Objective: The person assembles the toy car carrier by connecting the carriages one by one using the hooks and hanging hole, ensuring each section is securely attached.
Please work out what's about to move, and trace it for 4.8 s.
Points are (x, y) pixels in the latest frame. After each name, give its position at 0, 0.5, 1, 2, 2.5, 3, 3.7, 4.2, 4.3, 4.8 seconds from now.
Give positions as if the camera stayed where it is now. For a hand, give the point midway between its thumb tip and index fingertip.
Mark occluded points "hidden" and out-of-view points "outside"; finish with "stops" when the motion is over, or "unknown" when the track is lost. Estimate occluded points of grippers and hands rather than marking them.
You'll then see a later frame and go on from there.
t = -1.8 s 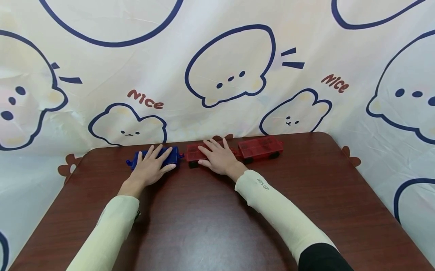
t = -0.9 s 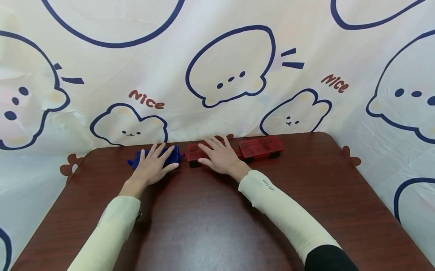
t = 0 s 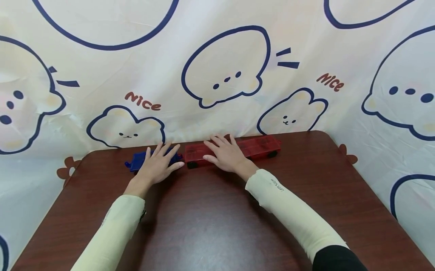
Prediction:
left hand: (177, 154) (180, 152) (186, 151) (193, 151) (195, 150) (200, 151) unknown
right hand: (199, 149) (204, 148) (211, 145) unknown

